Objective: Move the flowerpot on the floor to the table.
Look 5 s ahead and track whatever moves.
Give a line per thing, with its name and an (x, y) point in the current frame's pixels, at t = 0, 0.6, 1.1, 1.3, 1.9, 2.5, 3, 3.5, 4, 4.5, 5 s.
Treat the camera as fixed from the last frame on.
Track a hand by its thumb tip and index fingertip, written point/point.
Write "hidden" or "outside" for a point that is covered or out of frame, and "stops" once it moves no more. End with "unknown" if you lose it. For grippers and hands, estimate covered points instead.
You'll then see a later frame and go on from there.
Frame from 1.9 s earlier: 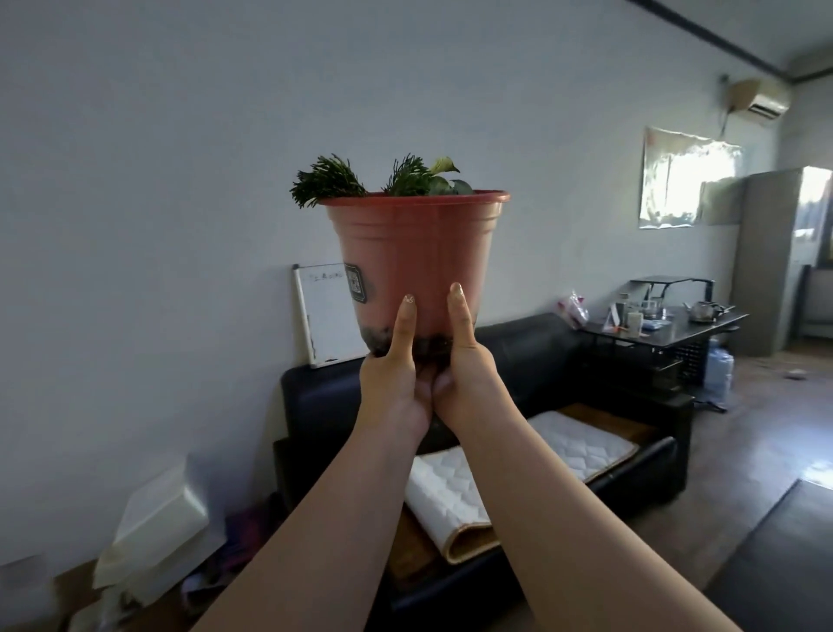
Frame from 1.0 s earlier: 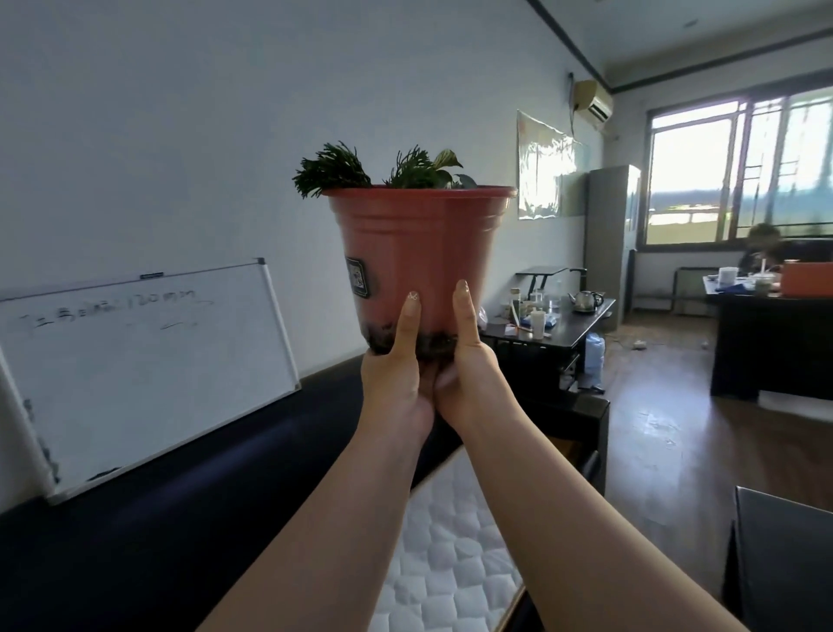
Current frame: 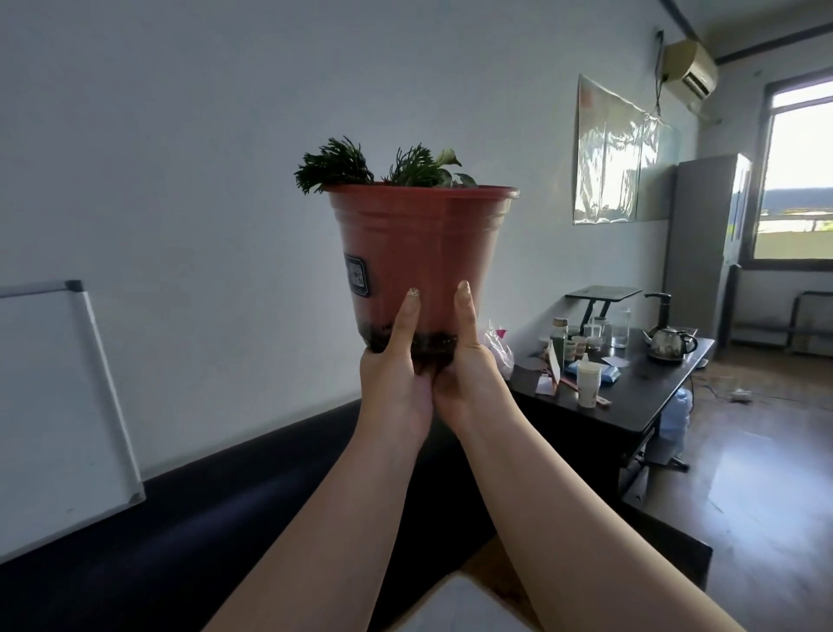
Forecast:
red flowerpot with short greenery: (418, 261) (620, 236) (662, 232) (673, 230) (700, 228) (673, 227) (662, 230) (659, 232) (624, 255) (605, 276) (620, 268)
left hand: (414, 294)/(413, 290) (624, 250)/(609, 260) (663, 244)/(650, 250) (673, 240)/(660, 246) (698, 236)/(689, 242) (673, 234)/(665, 239) (664, 234)/(645, 238) (655, 242)/(641, 244) (623, 264)/(609, 263) (603, 287)/(592, 286) (607, 277)/(598, 277)
right hand: (461, 282)/(423, 294) (636, 248)/(607, 262) (671, 241)/(658, 249) (684, 237)/(666, 245) (709, 235)/(689, 242) (684, 232)/(664, 238) (664, 236)/(660, 243) (667, 237)/(644, 238) (623, 263)/(612, 263) (604, 285)/(594, 284) (612, 281)/(621, 279)

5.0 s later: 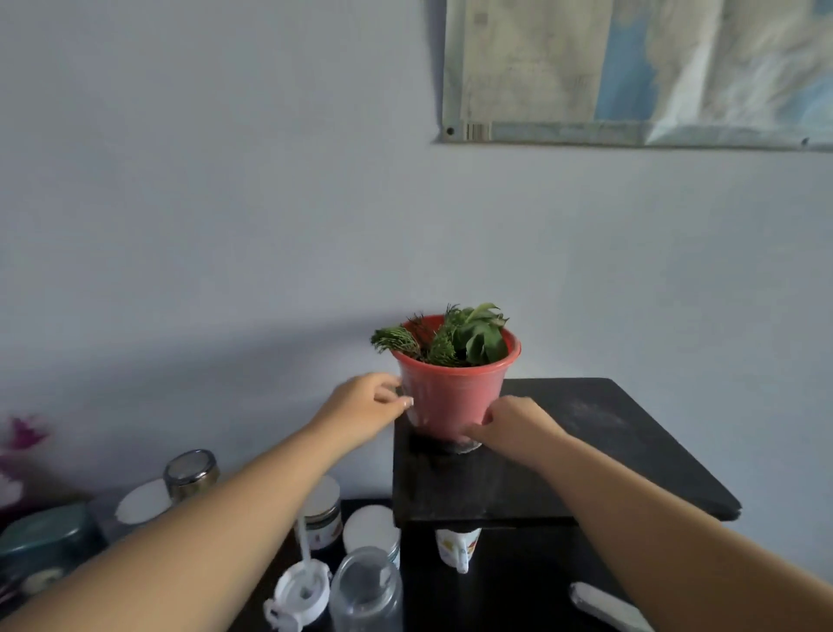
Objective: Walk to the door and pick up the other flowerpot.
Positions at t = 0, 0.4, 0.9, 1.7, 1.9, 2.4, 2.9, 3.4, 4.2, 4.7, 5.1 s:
left hand: (413, 396)/(405, 379) (233, 394)/(231, 363) unknown
right hand: (453, 420)/(494, 435) (272, 408)/(316, 353) unknown

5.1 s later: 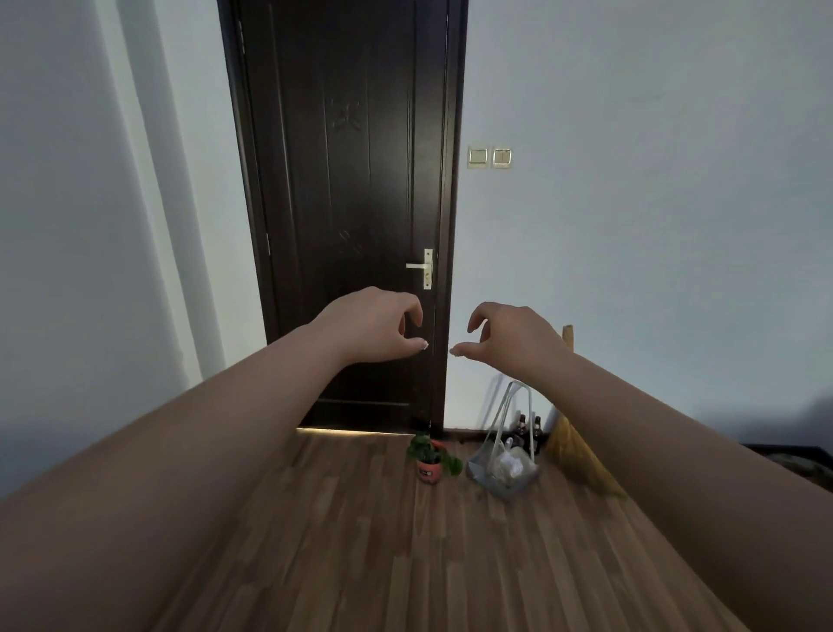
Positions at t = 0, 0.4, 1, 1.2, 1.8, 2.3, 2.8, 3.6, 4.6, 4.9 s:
red flowerpot with drooping leaves: (429, 464) (429, 464) (429, 464) (429, 464) (429, 464) (429, 464) (429, 464) (436, 450) (436, 345) (450, 289)
left hand: (429, 340)/(421, 320) (418, 278)/(416, 268) (433, 270)/(432, 264) (435, 275)/(434, 271) (429, 353)/(428, 347) (415, 427)/(415, 423) (416, 470)/(414, 469) (427, 465)/(426, 457) (428, 355)/(430, 350) (442, 298)/(443, 294)
right hand: (447, 344)/(467, 328) (430, 280)/(444, 273) (434, 272)/(443, 269) (434, 277)/(442, 273) (431, 353)/(439, 348) (422, 419)/(430, 418) (424, 472)/(435, 473) (425, 460)/(442, 455) (432, 358)/(442, 356) (443, 299)/(444, 299)

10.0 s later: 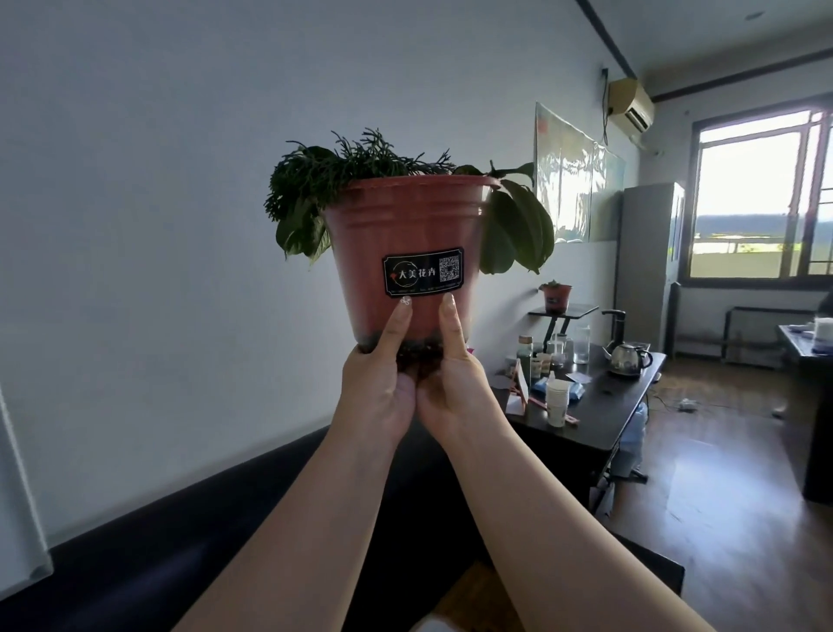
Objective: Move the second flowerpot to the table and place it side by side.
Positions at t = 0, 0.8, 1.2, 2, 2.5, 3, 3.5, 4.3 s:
red flowerpot with drooping leaves: (409, 257) (599, 244) (630, 247) (659, 240) (666, 242) (655, 240) (645, 244) (607, 252)
left hand: (408, 303)/(406, 300) (605, 265)/(594, 265) (632, 264)/(628, 263) (666, 251)/(658, 251) (670, 252)/(663, 252) (658, 248)/(652, 248) (650, 251)/(638, 252) (611, 264)/(601, 258)
right hand: (442, 301)/(410, 303) (611, 262)/(594, 269) (640, 262)/(628, 267) (668, 251)/(652, 253) (671, 252)/(664, 253) (662, 247)/(650, 249) (654, 250)/(640, 253) (615, 259)/(602, 259)

